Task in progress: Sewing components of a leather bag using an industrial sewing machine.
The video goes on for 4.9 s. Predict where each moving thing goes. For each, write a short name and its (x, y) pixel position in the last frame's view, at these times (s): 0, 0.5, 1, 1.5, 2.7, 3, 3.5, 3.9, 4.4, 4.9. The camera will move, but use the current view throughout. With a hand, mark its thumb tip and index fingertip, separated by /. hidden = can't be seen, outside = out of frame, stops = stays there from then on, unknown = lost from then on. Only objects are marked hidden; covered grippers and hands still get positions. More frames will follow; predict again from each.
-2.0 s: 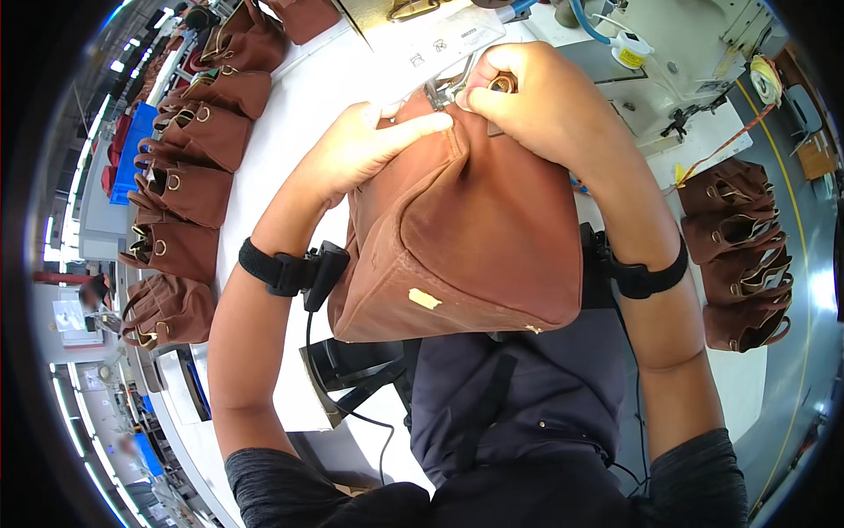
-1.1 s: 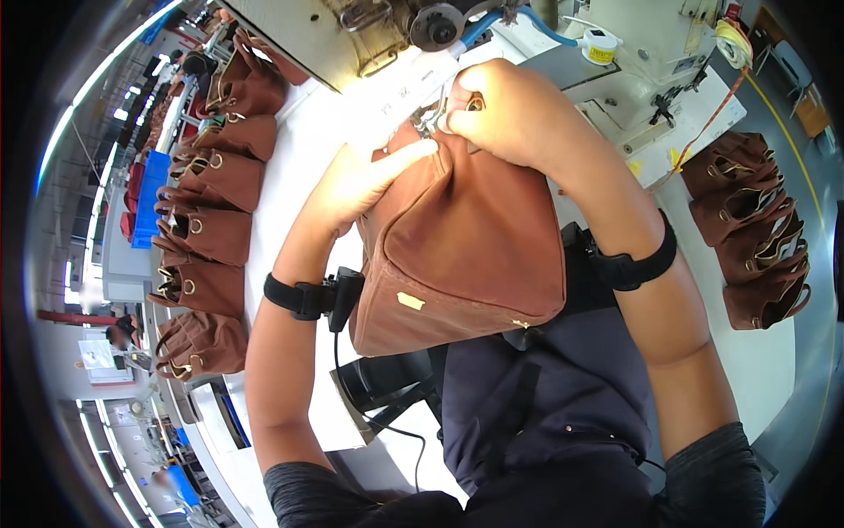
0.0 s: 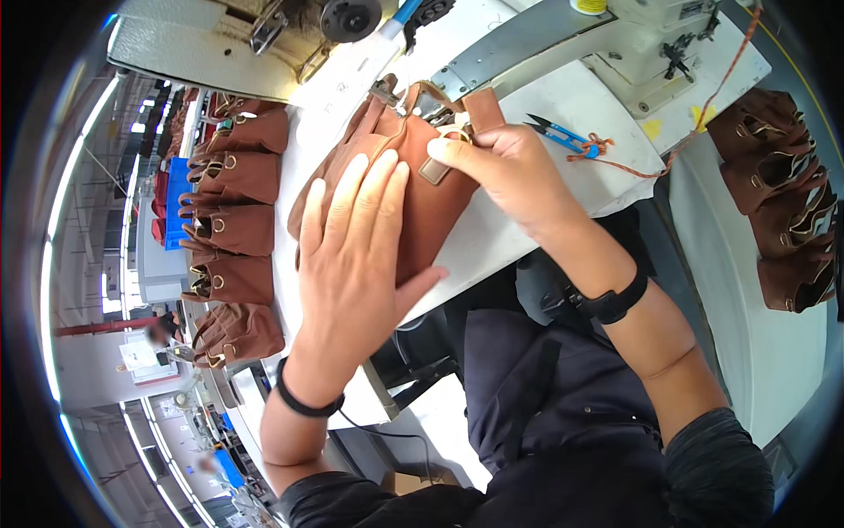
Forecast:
brown leather handbag: (396, 191) (383, 166) (379, 174) (386, 157) (422, 138) (402, 133) (397, 135) (396, 153) (380, 171) (373, 178)
left hand: (424, 272)/(402, 168) (411, 177)/(397, 125) (451, 188)/(410, 132) (431, 176)/(400, 133) (414, 167)/(382, 144) (421, 135)/(398, 146) (397, 131)/(397, 145) (391, 131)/(387, 141) (392, 134)/(386, 141) (395, 127)/(394, 140)
right hand: (437, 150)/(428, 168) (431, 150)/(431, 161) (427, 143)/(438, 164) (425, 103)/(443, 130) (502, 139)/(497, 126) (459, 184)/(441, 160) (444, 172)/(428, 178) (425, 152)/(434, 179) (422, 134)/(424, 162) (422, 135)/(426, 154)

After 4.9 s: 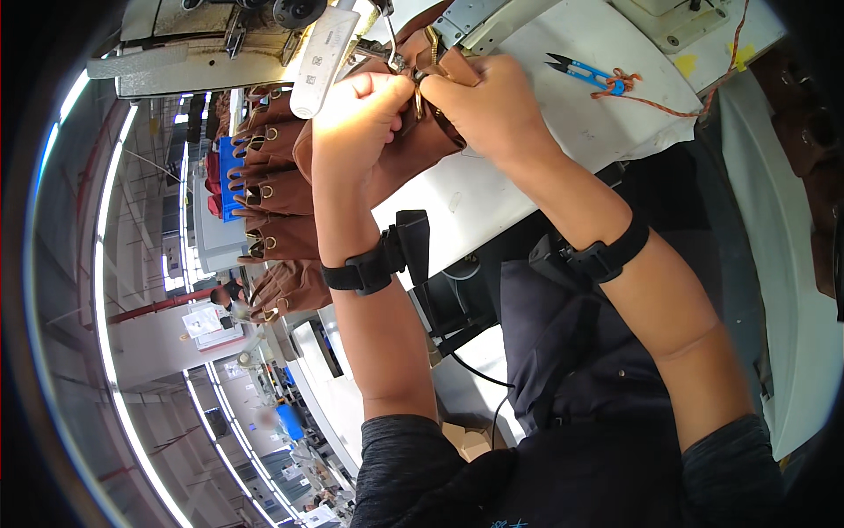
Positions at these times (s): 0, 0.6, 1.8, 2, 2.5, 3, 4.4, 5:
brown leather handbag: (389, 132) (376, 117) (383, 120) (381, 125) (386, 115) (398, 111) (406, 95) (395, 116)
left hand: (404, 82)/(406, 94) (408, 94)/(396, 96) (416, 86)/(405, 98) (411, 76)/(405, 95) (412, 75)/(416, 88) (444, 65)/(446, 85) (450, 68)/(449, 86) (419, 69)/(408, 91)
right hand: (428, 86)/(440, 104) (413, 87)/(416, 100) (428, 84)/(446, 99) (425, 84)/(440, 95) (423, 74)/(435, 73) (432, 75)/(446, 75) (465, 59)/(471, 56) (418, 71)/(430, 61)

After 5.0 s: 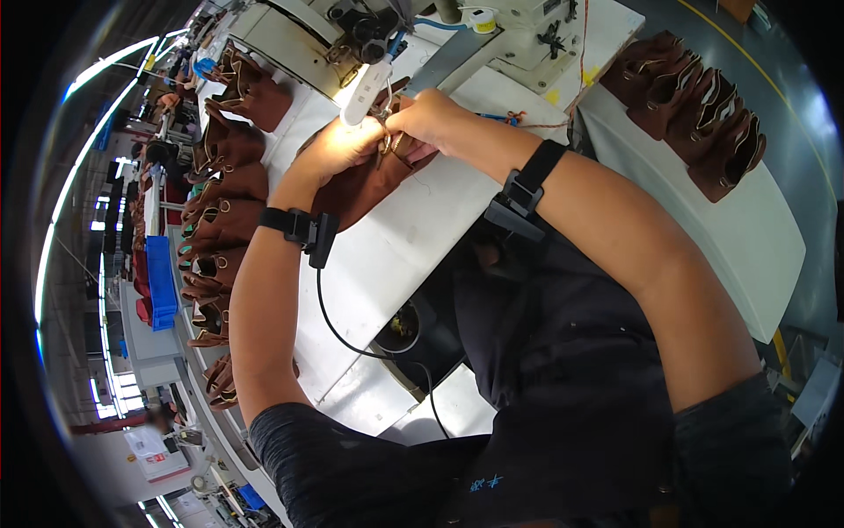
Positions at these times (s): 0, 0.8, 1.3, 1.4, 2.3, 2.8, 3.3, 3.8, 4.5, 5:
left hand: (386, 125)/(375, 143) (376, 123)/(364, 141) (375, 138)/(366, 158) (379, 137)/(371, 153) (387, 161)/(390, 135) (387, 163)/(390, 133) (398, 165)/(393, 133) (387, 162)/(388, 139) (401, 159)/(394, 131) (385, 123)/(386, 137)
right hand: (380, 129)/(385, 124) (380, 126)/(394, 132) (394, 134)/(405, 146) (396, 133)/(404, 145) (403, 144)/(401, 144) (406, 152)/(402, 158) (406, 129)/(406, 108) (403, 130)/(412, 131) (407, 126)/(407, 111) (405, 129)/(406, 119)

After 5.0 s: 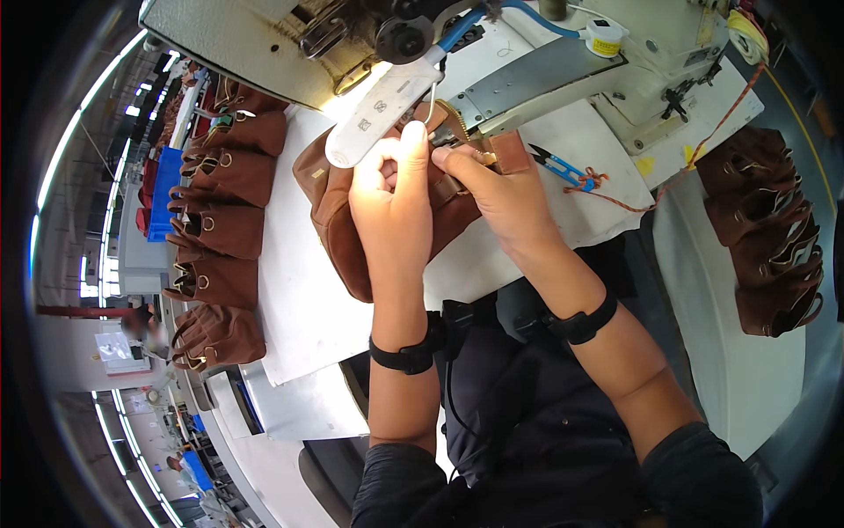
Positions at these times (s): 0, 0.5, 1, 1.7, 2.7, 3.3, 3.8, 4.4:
brown leather handbag: (389, 198) (388, 199) (381, 201) (388, 200) (380, 200) (378, 190) (377, 213) (389, 190)
left hand: (420, 138)/(417, 157) (429, 190)/(425, 157) (428, 184)/(424, 153) (454, 216)/(422, 167) (467, 215)/(438, 156) (444, 195)/(418, 158) (461, 154)/(434, 145) (434, 180)/(411, 162)
right hand: (446, 153)/(453, 135) (449, 160)/(454, 152) (448, 151)/(456, 137) (455, 173)/(432, 156) (458, 165)/(440, 173) (458, 173)/(440, 175) (463, 172)/(443, 176) (484, 156)/(477, 154)

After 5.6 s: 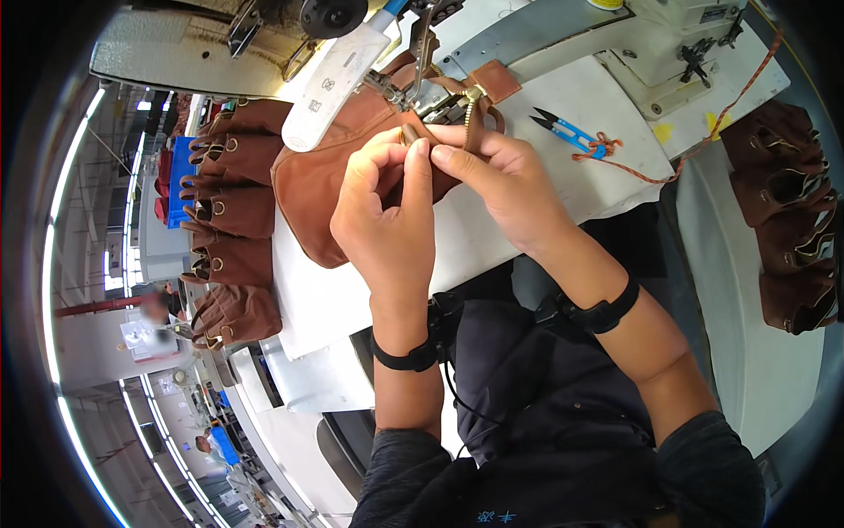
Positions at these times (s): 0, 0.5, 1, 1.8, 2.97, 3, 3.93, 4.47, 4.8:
brown leather handbag: (367, 165) (368, 161) (372, 153) (369, 140) (368, 134) (368, 135) (367, 151) (367, 143) (360, 141)
left hand: (421, 149)/(408, 154) (417, 140)/(405, 146) (403, 127)/(398, 132) (412, 172)/(396, 149) (385, 172)/(375, 159) (386, 173)/(377, 159) (425, 181)/(429, 145) (438, 176)/(415, 131) (442, 169)/(408, 123)
right hand: (440, 151)/(415, 135) (441, 140)/(417, 131) (428, 135)/(420, 129) (445, 141)/(435, 140) (473, 153)/(490, 146) (476, 156)/(494, 150) (447, 156)/(435, 142) (447, 139)/(431, 133) (445, 112)/(435, 129)

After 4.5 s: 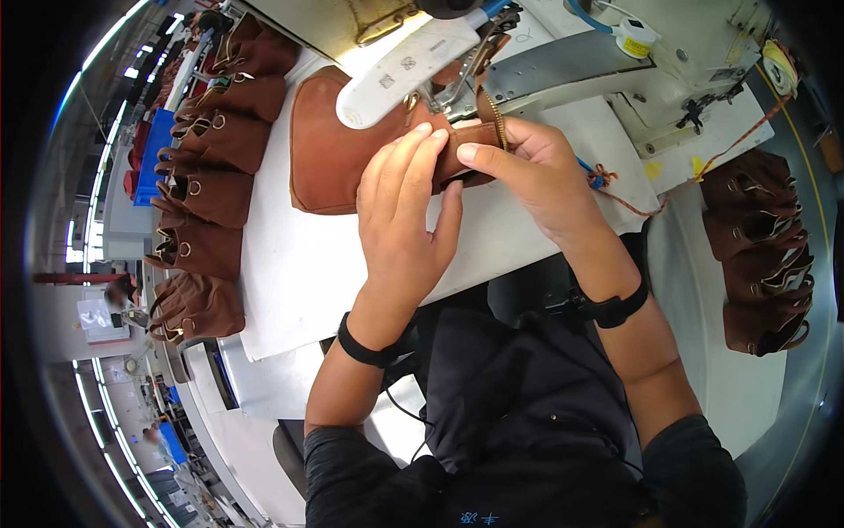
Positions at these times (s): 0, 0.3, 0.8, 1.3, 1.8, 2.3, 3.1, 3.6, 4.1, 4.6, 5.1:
brown leather handbag: (385, 139) (378, 136) (382, 120) (379, 118) (375, 113) (383, 116) (369, 112) (368, 107) (364, 110) (370, 106) (366, 114)
left hand: (448, 185)/(441, 135) (454, 178)/(435, 125) (422, 159)/(435, 123) (421, 152)/(436, 121) (419, 154)/(436, 122) (409, 149)/(432, 125) (420, 155)/(434, 122) (417, 154)/(432, 125) stops
right hand: (469, 149)/(450, 140) (474, 122)/(456, 137) (474, 95)/(472, 127) (513, 87)/(517, 95) (502, 81)/(489, 94) (486, 94)/(457, 78) (469, 148)/(468, 111) (469, 150)/(467, 107) (469, 147)/(467, 107) (468, 144)/(466, 108) (471, 141)/(471, 108)

